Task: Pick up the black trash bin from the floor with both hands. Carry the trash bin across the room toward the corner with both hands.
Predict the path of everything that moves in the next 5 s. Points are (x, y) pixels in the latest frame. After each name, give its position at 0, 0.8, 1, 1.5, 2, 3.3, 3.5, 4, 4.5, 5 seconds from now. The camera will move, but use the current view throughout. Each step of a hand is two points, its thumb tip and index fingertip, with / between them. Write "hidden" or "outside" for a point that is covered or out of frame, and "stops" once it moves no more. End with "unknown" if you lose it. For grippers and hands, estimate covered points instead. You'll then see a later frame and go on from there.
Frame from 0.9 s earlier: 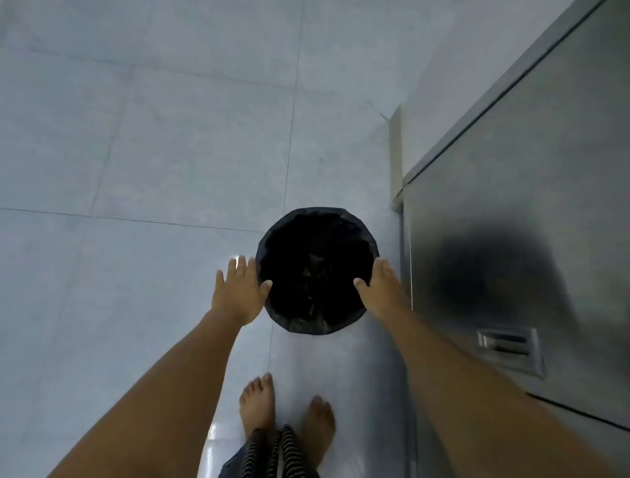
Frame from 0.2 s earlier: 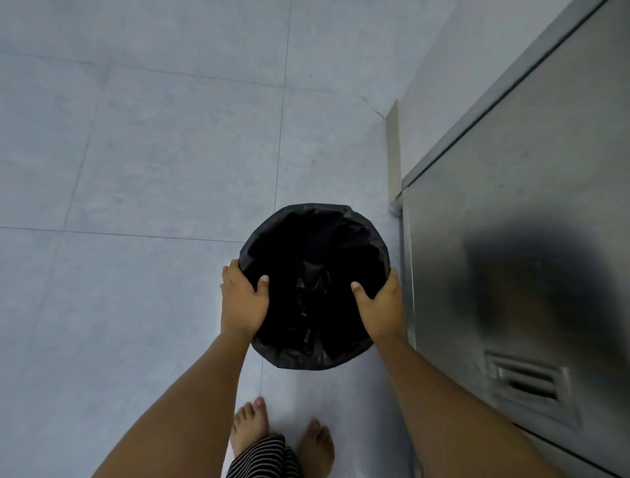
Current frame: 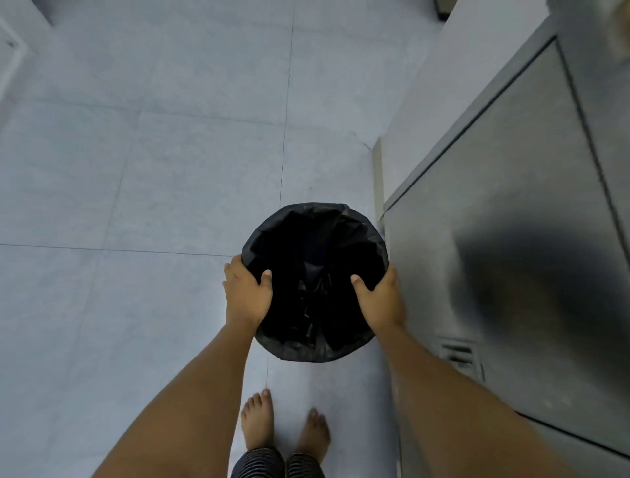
black-lined round trash bin: (315, 282) (334, 205) (322, 157) outside outside outside outside outside outside outside
left hand: (268, 271)/(247, 258) (212, 164)/(169, 156) (227, 85)/(161, 95) outside outside outside outside outside outside outside
right hand: (353, 273)/(386, 263) (441, 151)/(498, 140) (423, 109)/(480, 108) outside outside outside outside outside outside outside

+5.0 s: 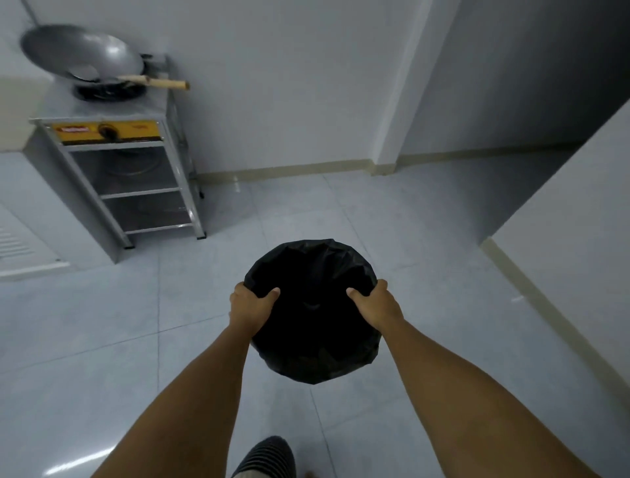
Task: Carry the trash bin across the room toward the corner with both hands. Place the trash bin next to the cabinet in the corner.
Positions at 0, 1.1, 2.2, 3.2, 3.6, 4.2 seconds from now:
black-lined round trash bin: (312, 310) (259, 175) (242, 195) (241, 194) (239, 184) (236, 173)
left hand: (280, 286)/(252, 287) (237, 160)/(218, 173) (226, 193)/(216, 198) (223, 193)/(213, 193) (222, 183)/(212, 183) (220, 172)/(209, 170)
right hand: (348, 288)/(374, 287) (279, 157)/(296, 160) (253, 186)/(264, 184) (258, 191)/(266, 184) (255, 180)/(263, 174) (250, 168)/(258, 162)

